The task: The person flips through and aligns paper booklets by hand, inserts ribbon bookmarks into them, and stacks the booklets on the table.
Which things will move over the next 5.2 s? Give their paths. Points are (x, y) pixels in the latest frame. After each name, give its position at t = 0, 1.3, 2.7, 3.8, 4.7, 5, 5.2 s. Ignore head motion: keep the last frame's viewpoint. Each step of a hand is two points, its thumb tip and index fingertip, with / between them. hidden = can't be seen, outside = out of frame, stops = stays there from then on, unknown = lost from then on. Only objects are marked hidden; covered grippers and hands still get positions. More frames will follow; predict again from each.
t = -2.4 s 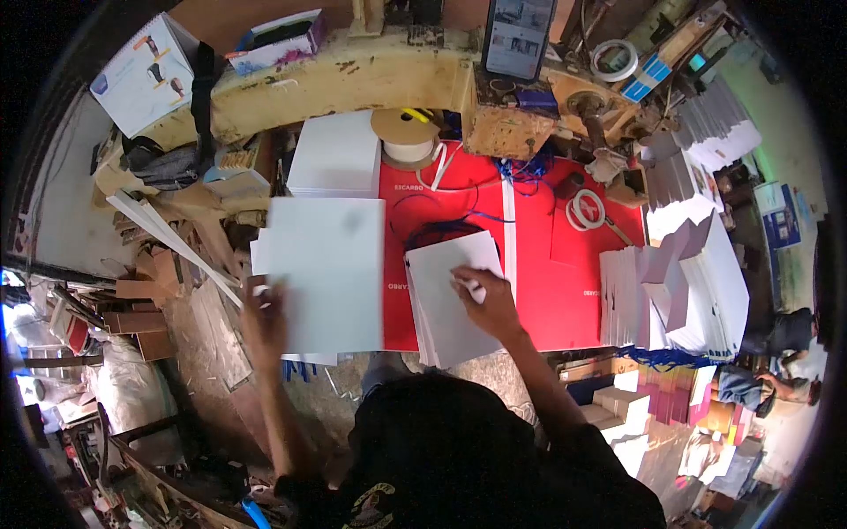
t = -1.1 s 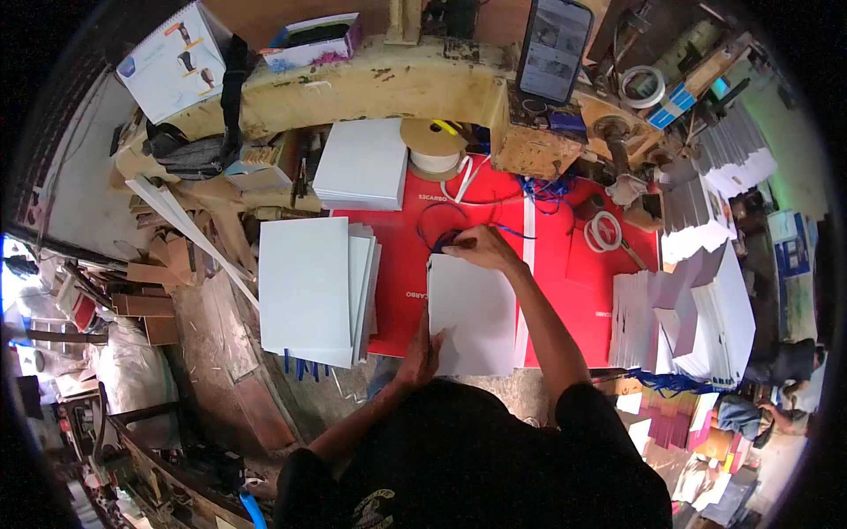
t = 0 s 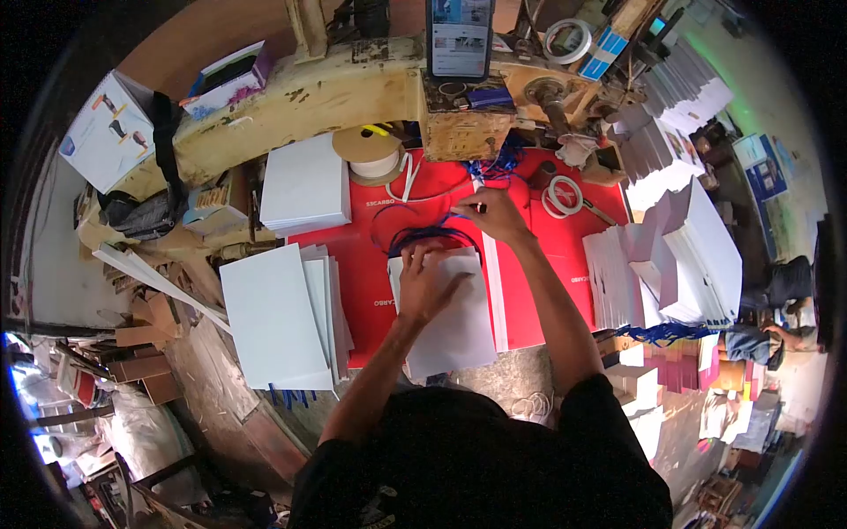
white paper booklet: (446, 315) (425, 308) (278, 322) hidden hidden hidden hidden
white paper booklet: hidden hidden (447, 315) (278, 315) stops
white paper booklet: hidden hidden hidden (442, 313) (445, 316) (427, 316) (422, 318)
left hand: (466, 272)/(449, 245) (392, 326)/(382, 318) (451, 272)/(436, 252) (291, 308)/(270, 287) (441, 282)/(419, 264) (388, 271)/(387, 255) (379, 270)/(382, 252)
right hand: (456, 209)/(462, 206) (454, 341)/(470, 308) (462, 387)/(462, 385) (407, 245)/(401, 243) (476, 378)/(474, 372) (493, 361)/(493, 355) (474, 378)/(472, 371)

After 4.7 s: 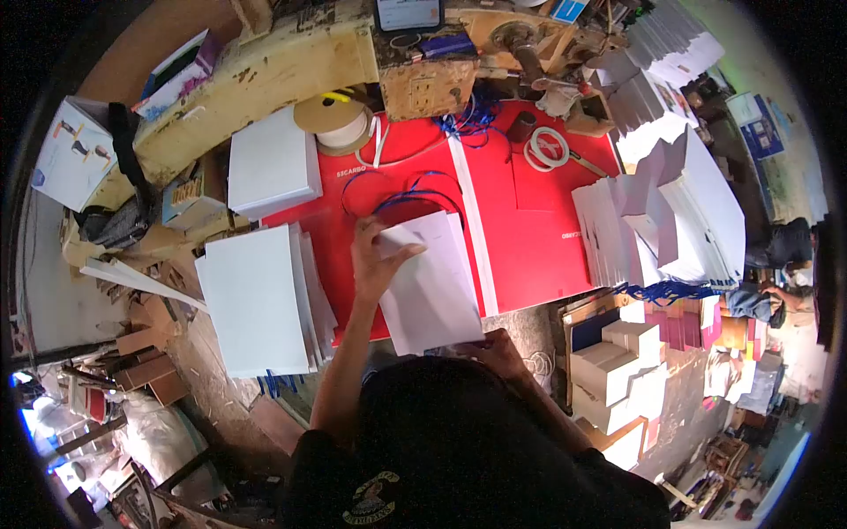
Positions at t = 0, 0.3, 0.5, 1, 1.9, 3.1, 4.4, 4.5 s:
white paper booklet: (426, 284) (406, 286) (400, 288) (414, 283) (260, 306) (253, 310) stops
left hand: (417, 248)/(392, 231) (358, 242)/(356, 226) (348, 243)/(352, 222) (377, 241)/(363, 216) (208, 299)/(192, 287) (425, 250)/(397, 221) (434, 294)/(367, 254) (423, 284)/(371, 257)
right hand: (466, 346)/(463, 340) (479, 329)/(479, 323) (458, 350)/(455, 343) (444, 363)/(449, 364) (396, 223)/(394, 215) (486, 250)/(487, 248) outside outside

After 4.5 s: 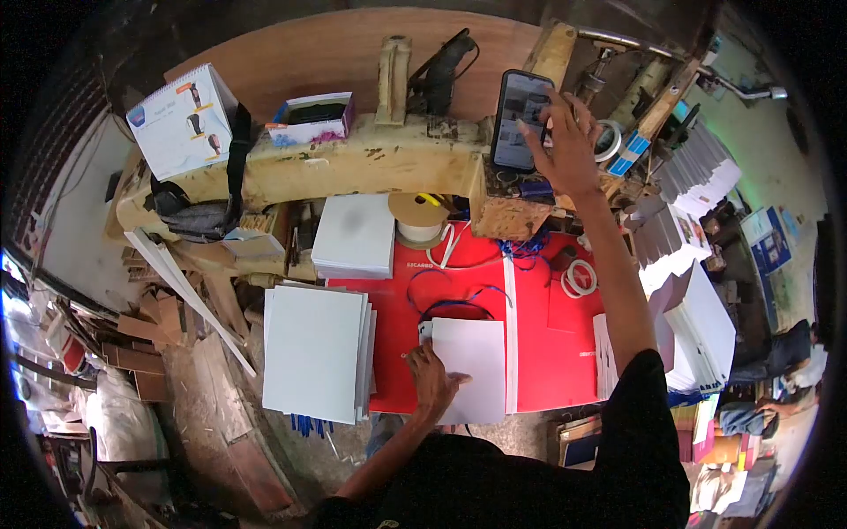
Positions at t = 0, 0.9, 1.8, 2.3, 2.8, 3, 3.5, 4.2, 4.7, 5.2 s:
white paper booklet: (468, 370) (310, 353) (305, 356) (305, 356) (305, 356) (305, 356) (305, 356) hidden hidden hidden
white paper booklet: hidden (461, 373) (461, 373) (461, 373) (453, 373) (464, 366) (467, 365) (309, 347) stops
blue ribbon bookmark: hidden hidden hidden hidden (460, 339) (464, 365) (474, 425) hidden hidden hidden
blue ribbon bookmark: hidden hidden hidden hidden hidden hidden hidden (444, 304) (427, 302) (425, 307)
left hand: (464, 373)/(428, 340) (289, 335)/(262, 314) (490, 359)/(464, 322) (487, 356)/(468, 316) (443, 334)/(426, 319) (466, 325)/(445, 316) (444, 342)/(423, 327) (272, 342)/(256, 325) (478, 364)/(463, 332) (483, 366)/(459, 319)
right hand: (527, 128)/(547, 120) (534, 145)/(543, 125) (430, 313)/(425, 311) (429, 311)/(428, 309) (492, 358)/(489, 358) (476, 424)/(474, 422) (505, 394)/(513, 383) (468, 300)/(468, 291) (442, 290)/(428, 286) (439, 297)/(437, 297)

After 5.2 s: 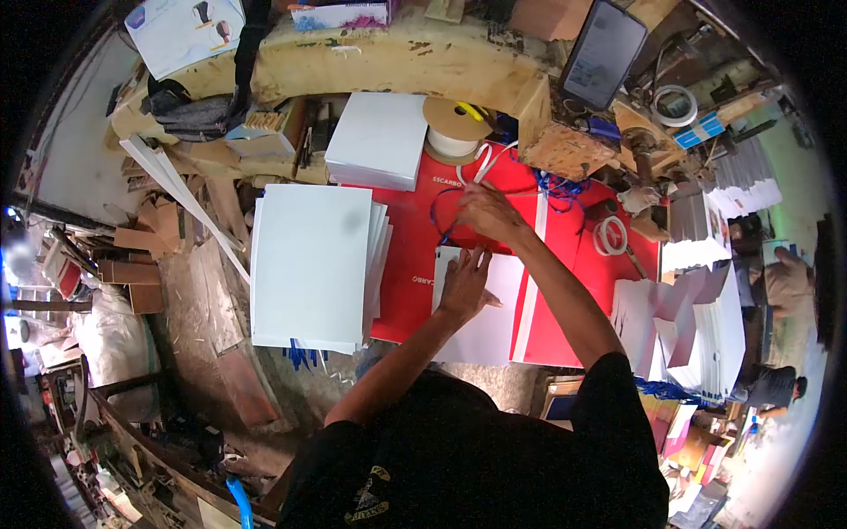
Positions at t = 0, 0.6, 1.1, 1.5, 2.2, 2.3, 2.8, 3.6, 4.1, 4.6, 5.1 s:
white paper booklet: (475, 307) (477, 311) (473, 307) (392, 283) (307, 265) (307, 265) (307, 265) (307, 265) hidden hidden hidden
white paper booklet: hidden hidden hidden (475, 309) (475, 309) (475, 309) (477, 312) (468, 302) (305, 259) stops
blue ribbon bookmark: (449, 230) (504, 379) (476, 374) hidden hidden hidden hidden hidden hidden hidden hidden
blue ribbon bookmark: hidden hidden hidden hidden (456, 235) (474, 228) hidden hidden hidden hidden hidden
blue ribbon bookmark: hidden hidden hidden hidden hidden hidden (508, 212) (508, 212) (459, 229) (483, 236) (476, 369)
left hand: (500, 307)/(484, 250) (486, 273)/(461, 250) (459, 291)/(441, 269) (333, 285)/(332, 262) (503, 303)/(487, 250) (504, 306)/(487, 247) (485, 269)/(465, 253) (450, 303)/(434, 283) (285, 257)/(268, 229) (506, 298)/(496, 255) (496, 284)/(488, 260)
right hand: (466, 221)/(464, 221) (501, 361)/(497, 360) (513, 337)/(518, 331) (492, 269)/(494, 260) (486, 234)/(473, 230) (504, 226)/(497, 218) (504, 358)/(501, 356) (502, 314)/(503, 310) (480, 215)/(476, 212) (518, 232)/(519, 230) (476, 380)/(479, 375)

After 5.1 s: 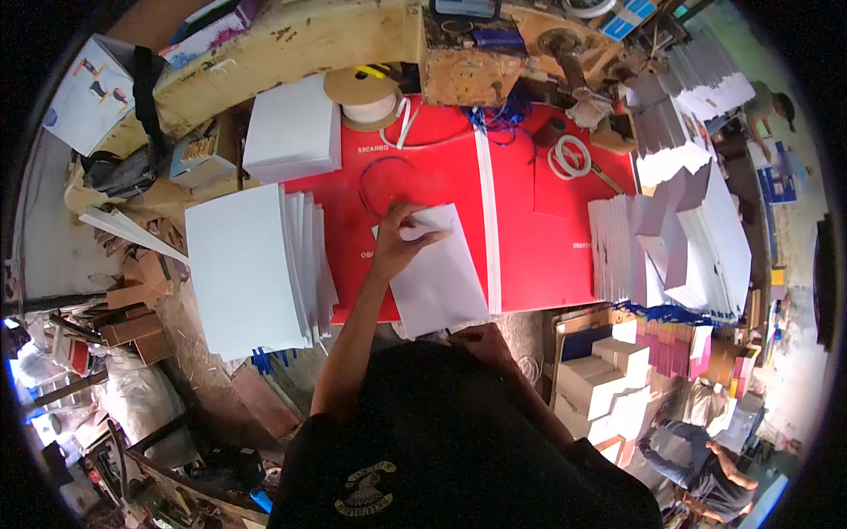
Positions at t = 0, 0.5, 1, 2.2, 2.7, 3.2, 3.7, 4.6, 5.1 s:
white paper booklet: (434, 272) (433, 271) (238, 281) hidden hidden hidden hidden hidden hidden
stack of white booklets: hidden hidden hidden (327, 278) (485, 227) (490, 254) (490, 258) (496, 255) (476, 259)
left hand: (440, 239)/(424, 216) (418, 273)/(405, 263) (191, 286)/(175, 269) (317, 316)/(283, 308) (447, 302)/(390, 236) (452, 277)/(424, 195) (452, 276)/(434, 203) (442, 240)/(434, 207) (432, 268)/(433, 232)
right hand: (455, 342)/(459, 336) (482, 274)/(481, 274) (386, 178)/(379, 190) (380, 259)/(366, 266) (530, 289)/(563, 216) (532, 300)/(563, 237) (503, 297)/(556, 256) (533, 289)/(578, 255) (500, 297)/(545, 261)

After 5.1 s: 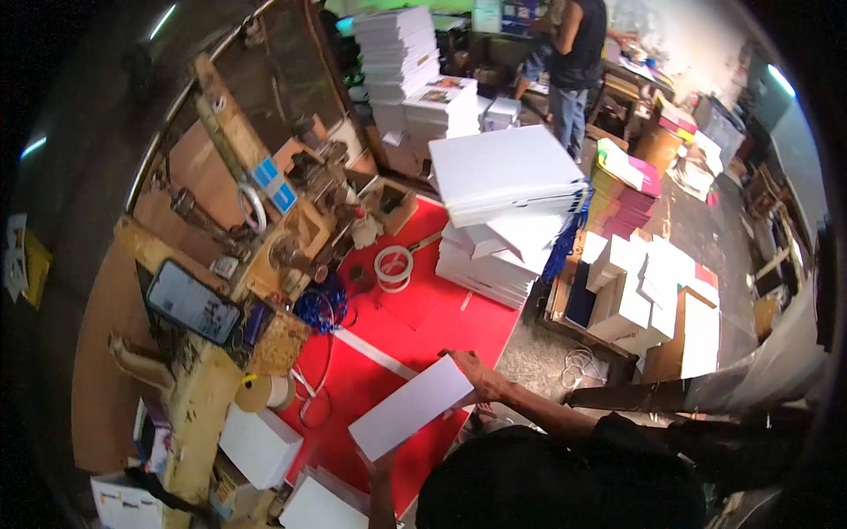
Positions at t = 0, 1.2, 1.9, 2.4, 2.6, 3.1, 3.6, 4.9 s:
stack of white booklets: (412, 407) (650, 262) (608, 167) (552, 115) (529, 96) (510, 91) (485, 92) (477, 106)
left hand: (402, 436)/(378, 421) (649, 220)/(632, 238) (603, 131)/(592, 143) (527, 89)/(529, 98) (513, 75)/(508, 88) (496, 79)/(497, 89) (476, 91)/(478, 98) (506, 129)/(502, 130)
right hand: (448, 409)/(442, 359) (674, 264)/(675, 275) (623, 155)/(628, 172) (564, 97)/(575, 108) (538, 79)/(541, 85) (508, 77)/(510, 82) (483, 74)/(488, 78) (531, 123)/(534, 125)

